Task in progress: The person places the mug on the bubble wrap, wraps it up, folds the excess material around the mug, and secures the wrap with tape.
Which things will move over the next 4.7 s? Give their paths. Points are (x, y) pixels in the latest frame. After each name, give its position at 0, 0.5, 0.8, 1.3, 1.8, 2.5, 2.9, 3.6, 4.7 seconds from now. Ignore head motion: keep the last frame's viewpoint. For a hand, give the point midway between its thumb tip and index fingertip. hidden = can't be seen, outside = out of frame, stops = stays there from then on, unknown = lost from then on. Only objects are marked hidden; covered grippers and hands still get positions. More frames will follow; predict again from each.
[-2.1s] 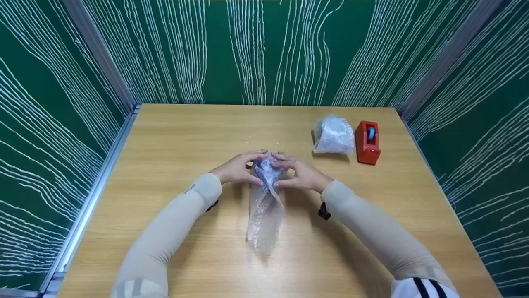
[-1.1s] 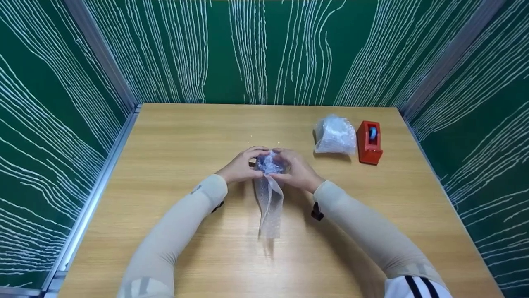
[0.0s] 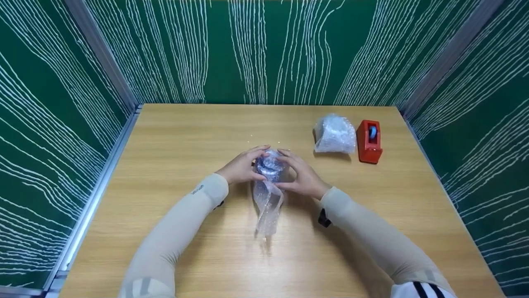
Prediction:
left hand: (280, 164) (283, 159) (284, 156) (284, 156) (283, 158) (282, 159) (279, 157) (286, 154) (286, 150)
right hand: (286, 171) (297, 173) (296, 188) (290, 201) (293, 190) (298, 164) (295, 153) (295, 149) (298, 146)

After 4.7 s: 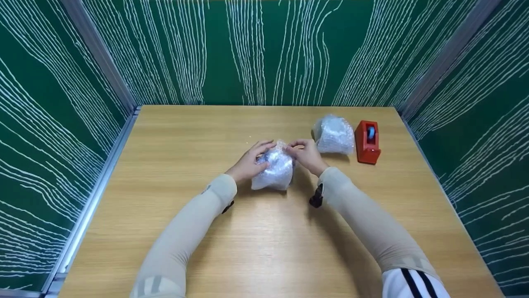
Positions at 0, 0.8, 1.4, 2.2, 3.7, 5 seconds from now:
left hand: (284, 151) (290, 163) stops
right hand: (296, 147) (299, 146) (315, 141) (345, 140) (384, 146) (387, 140)

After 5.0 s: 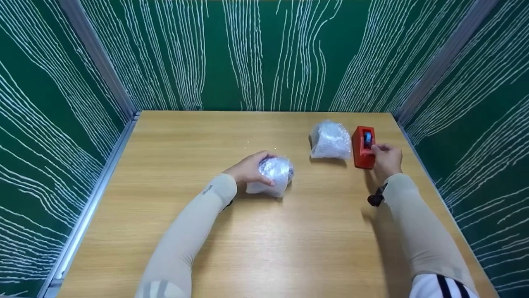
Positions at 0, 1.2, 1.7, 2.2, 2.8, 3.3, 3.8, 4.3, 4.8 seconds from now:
right hand: (383, 145) (390, 165) (386, 171) (383, 164) (381, 157) (381, 159) (381, 158) (375, 161) (355, 155)

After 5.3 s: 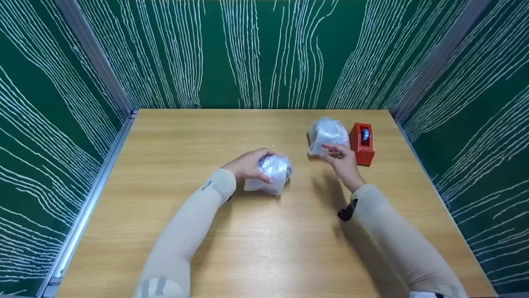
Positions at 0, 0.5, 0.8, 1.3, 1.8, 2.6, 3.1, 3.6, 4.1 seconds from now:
right hand: (332, 148) (319, 148) (308, 149) (299, 153) (299, 156) (298, 150) (290, 153) (296, 159) (298, 166)

